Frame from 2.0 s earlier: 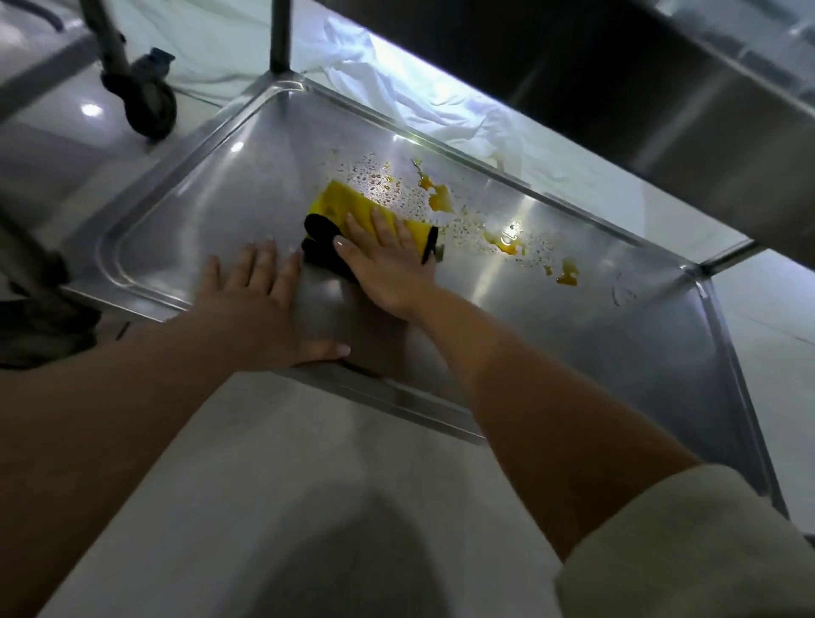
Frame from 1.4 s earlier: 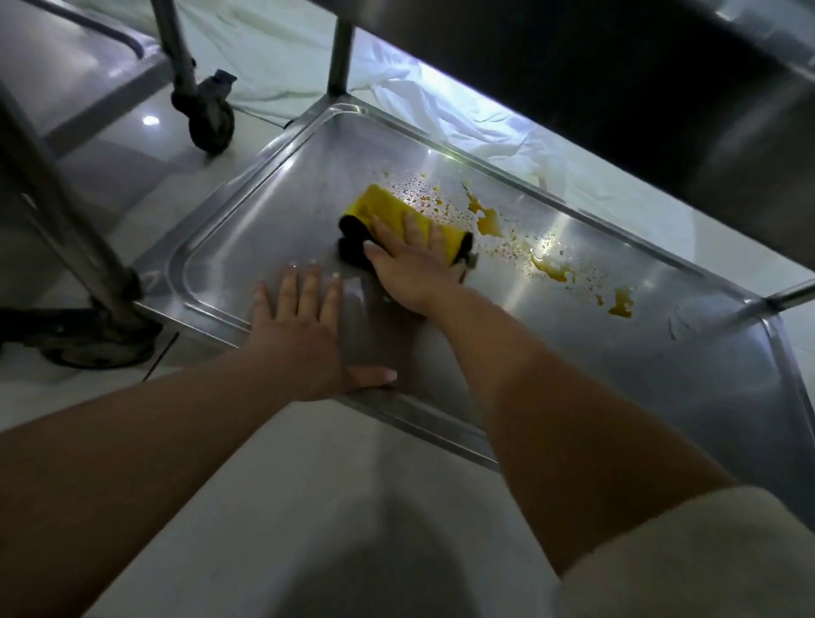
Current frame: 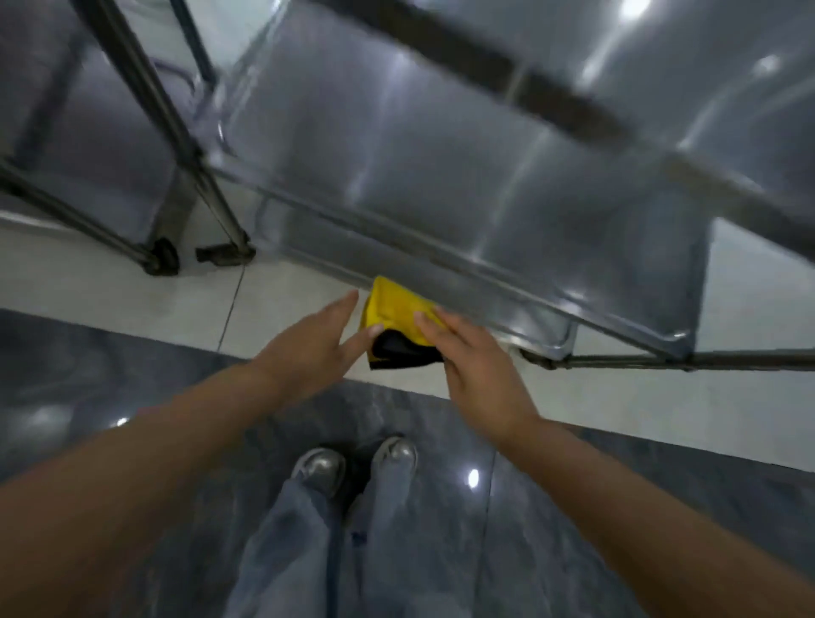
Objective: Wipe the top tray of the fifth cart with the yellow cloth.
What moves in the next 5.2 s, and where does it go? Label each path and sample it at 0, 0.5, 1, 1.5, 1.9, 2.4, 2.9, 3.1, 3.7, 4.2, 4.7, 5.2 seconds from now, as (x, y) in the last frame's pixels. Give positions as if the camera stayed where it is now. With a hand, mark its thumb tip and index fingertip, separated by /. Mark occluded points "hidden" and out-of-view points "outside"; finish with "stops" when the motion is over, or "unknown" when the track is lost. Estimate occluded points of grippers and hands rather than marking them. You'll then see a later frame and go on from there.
yellow cloth with black trim: (402, 324) hidden hidden hidden hidden outside outside outside outside outside outside outside

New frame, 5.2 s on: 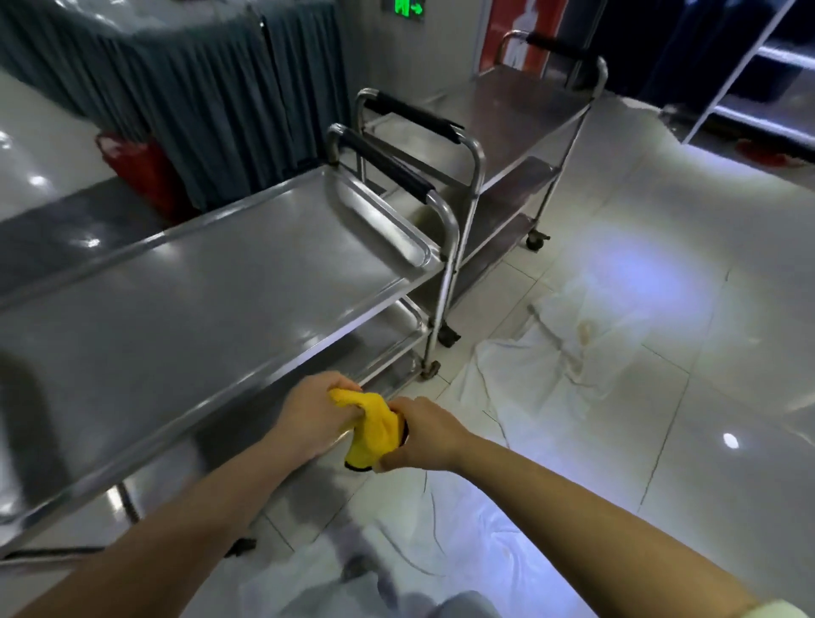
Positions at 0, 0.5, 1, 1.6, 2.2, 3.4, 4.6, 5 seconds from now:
yellow cloth with black trim: (373, 427) (360, 397) (364, 425) (358, 445) (344, 427) (368, 396) (379, 352) (338, 383)
left hand: (356, 399)/(359, 393) (344, 406)/(337, 401) (343, 438)/(342, 429) (343, 444)/(338, 441) (324, 424)/(322, 419) (343, 421)/(312, 426) stops
right hand: (369, 463)/(377, 423) (382, 384)/(381, 392) (384, 408)/(370, 415) (371, 432)/(363, 434) (350, 404)/(340, 401) (364, 413)/(358, 392) (376, 347)/(374, 340) (331, 388)/(323, 380)

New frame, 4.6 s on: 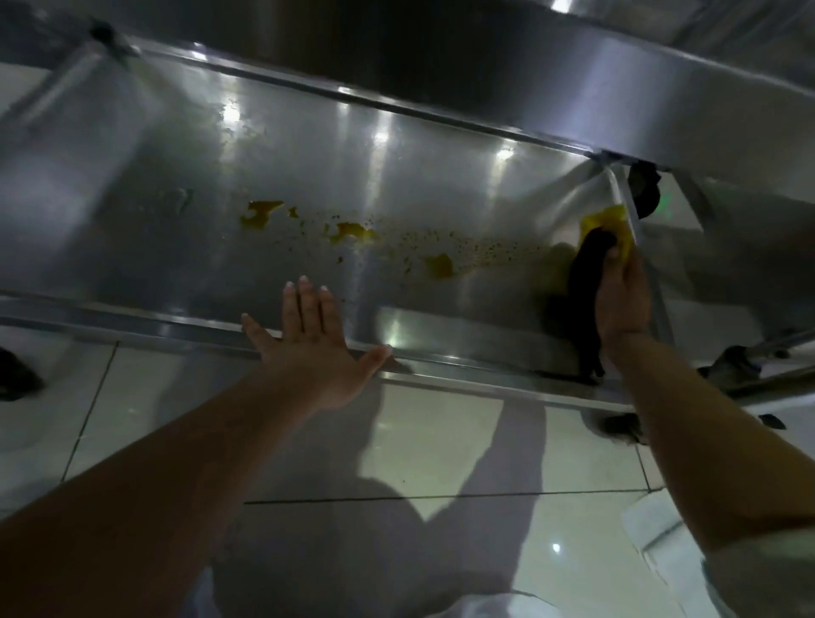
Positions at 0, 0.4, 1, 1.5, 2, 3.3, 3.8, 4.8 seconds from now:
yellow cloth with black trim: (596, 274) (452, 250) (451, 283) (458, 289) (325, 294) (298, 220) (270, 239) (262, 188)
left hand: (389, 337)/(321, 284) (387, 337)/(320, 284) (385, 337)/(319, 280) (213, 309)/(112, 259) (201, 303)/(117, 251) (99, 311)/(74, 222) (112, 360)/(80, 252) (79, 303)/(69, 241)
right hand: (610, 250)/(608, 238) (429, 243)/(428, 216) (415, 284)/(425, 248) (427, 294)/(441, 250) (315, 325)/(298, 276) (268, 220)/(278, 187) (245, 265)/(248, 214) (231, 185)/(248, 150)

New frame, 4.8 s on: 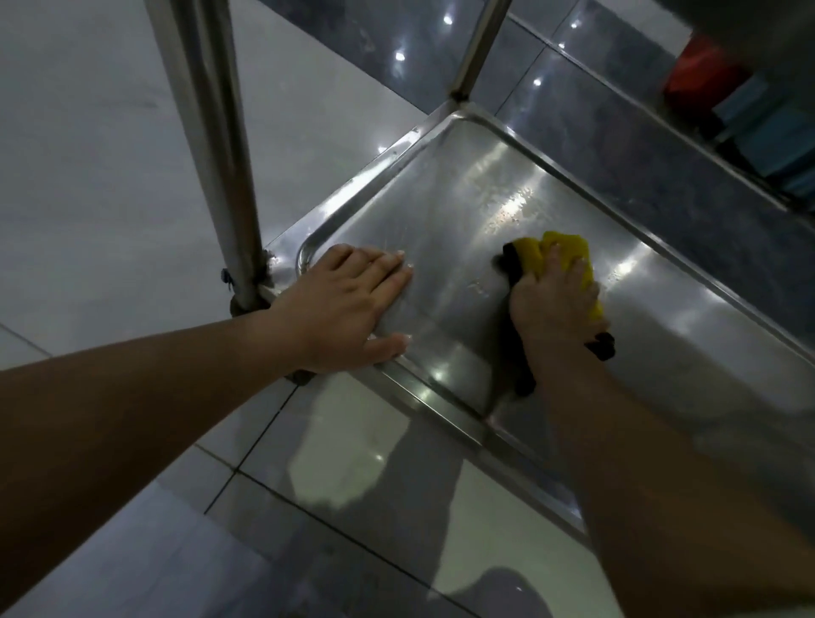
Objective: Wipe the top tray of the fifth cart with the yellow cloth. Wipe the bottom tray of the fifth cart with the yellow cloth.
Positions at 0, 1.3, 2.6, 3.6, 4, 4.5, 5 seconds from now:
yellow cloth with black trim: (554, 280) (595, 259) (602, 435) (801, 590) hidden hidden hidden
left hand: (410, 332)/(404, 261) (438, 346)/(428, 267) (434, 347)/(402, 279) (695, 481)/(645, 408) unknown
right hand: (532, 267)/(557, 242) (570, 248)/(593, 226) (599, 475)/(601, 412) outside unknown

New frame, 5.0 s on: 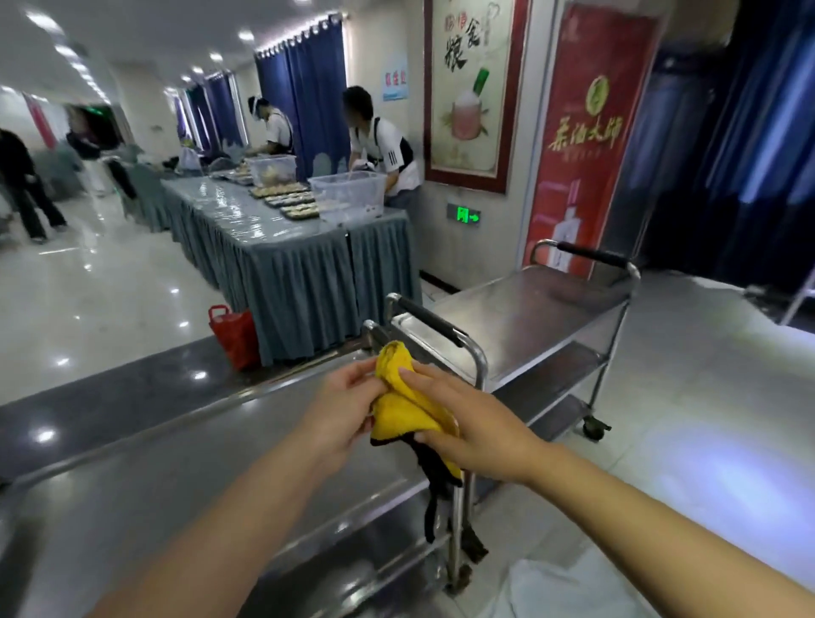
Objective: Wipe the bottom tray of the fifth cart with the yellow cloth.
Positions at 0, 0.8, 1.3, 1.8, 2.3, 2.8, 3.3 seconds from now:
yellow cloth with black trim: (410, 410) (573, 342) (589, 318) (625, 296) (649, 278) (637, 260) (623, 252)
left hand: (390, 380)/(396, 361) (564, 320)/(573, 303) (564, 300)/(566, 298) (616, 302)/(601, 302) (626, 269)/(618, 275) (613, 247)/(614, 251) (603, 243)/(602, 247)
right hand: (415, 433)/(399, 365) (579, 342)/(582, 310) (617, 296)/(608, 289) (640, 269)/(631, 262) (669, 258)/(664, 254) (650, 252)/(650, 245) (634, 240)/(627, 234)

